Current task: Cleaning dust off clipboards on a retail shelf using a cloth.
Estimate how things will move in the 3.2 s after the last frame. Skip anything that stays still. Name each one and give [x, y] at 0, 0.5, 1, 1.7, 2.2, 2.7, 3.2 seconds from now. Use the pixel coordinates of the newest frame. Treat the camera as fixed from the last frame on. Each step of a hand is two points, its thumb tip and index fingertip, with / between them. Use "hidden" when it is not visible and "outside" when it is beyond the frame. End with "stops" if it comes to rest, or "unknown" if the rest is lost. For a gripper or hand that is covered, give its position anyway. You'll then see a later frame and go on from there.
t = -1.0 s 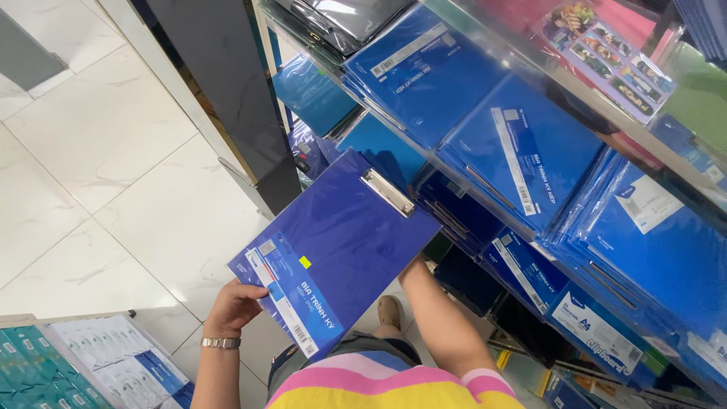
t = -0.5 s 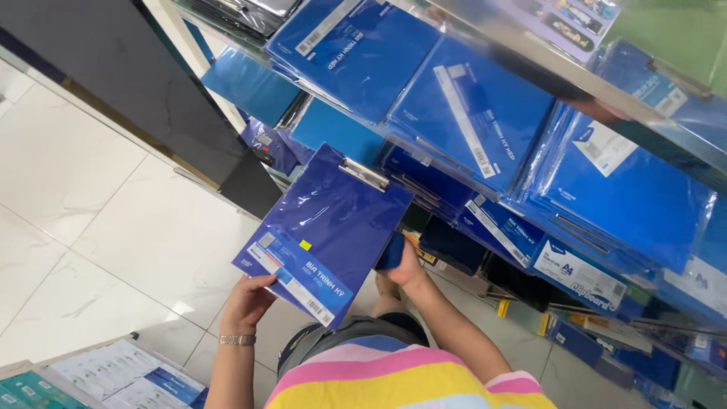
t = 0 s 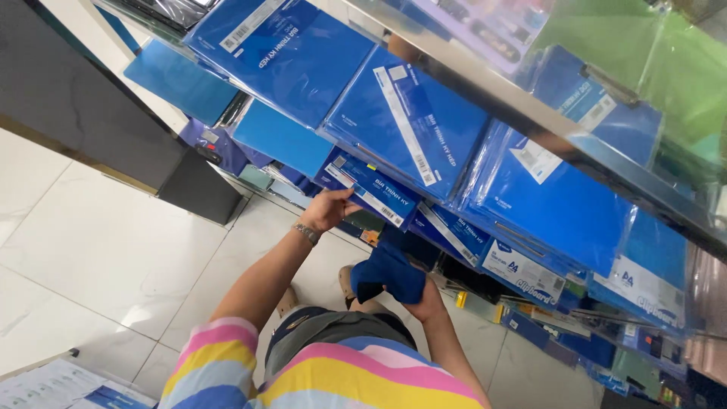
dark blue plastic-wrapped clipboard: [373, 184] [384, 170] [384, 170] hidden hidden hidden hidden
blue cleaning cloth: [387, 276] [391, 264] [335, 248] [253, 232] [181, 188] [139, 162] [200, 130]
left hand: [351, 189]/[358, 185] [355, 218]/[357, 217] outside [261, 300]/[259, 298] [159, 312]/[166, 314] [86, 261]/[91, 263] [141, 187]/[140, 184]
right hand: [413, 264]/[395, 257] [406, 246]/[389, 247] [340, 225]/[331, 234] [254, 208]/[244, 218] [197, 164]/[185, 171] [160, 145]/[150, 150] [223, 123]/[212, 119]

